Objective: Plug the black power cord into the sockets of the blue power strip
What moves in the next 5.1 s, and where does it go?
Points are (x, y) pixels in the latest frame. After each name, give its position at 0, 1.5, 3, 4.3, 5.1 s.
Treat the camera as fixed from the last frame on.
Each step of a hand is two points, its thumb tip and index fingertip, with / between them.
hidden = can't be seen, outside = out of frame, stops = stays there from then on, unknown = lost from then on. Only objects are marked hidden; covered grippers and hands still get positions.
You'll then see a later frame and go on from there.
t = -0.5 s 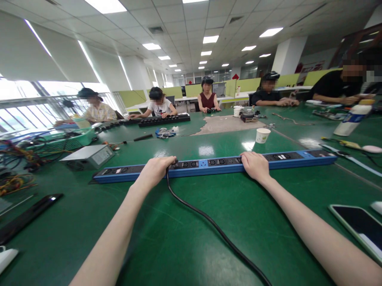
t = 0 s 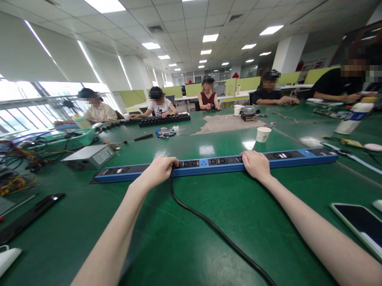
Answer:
black power cord: (207, 219) (226, 220) (222, 223) (239, 217) (264, 211)
left hand: (171, 166)/(180, 167) (204, 157)/(201, 157) (204, 159)/(202, 158) (221, 152)/(217, 138) (245, 164)/(239, 144)
right hand: (245, 156)/(242, 157) (246, 155)/(243, 157) (246, 156)/(242, 157) (239, 141)/(238, 144) (237, 140)/(240, 137)

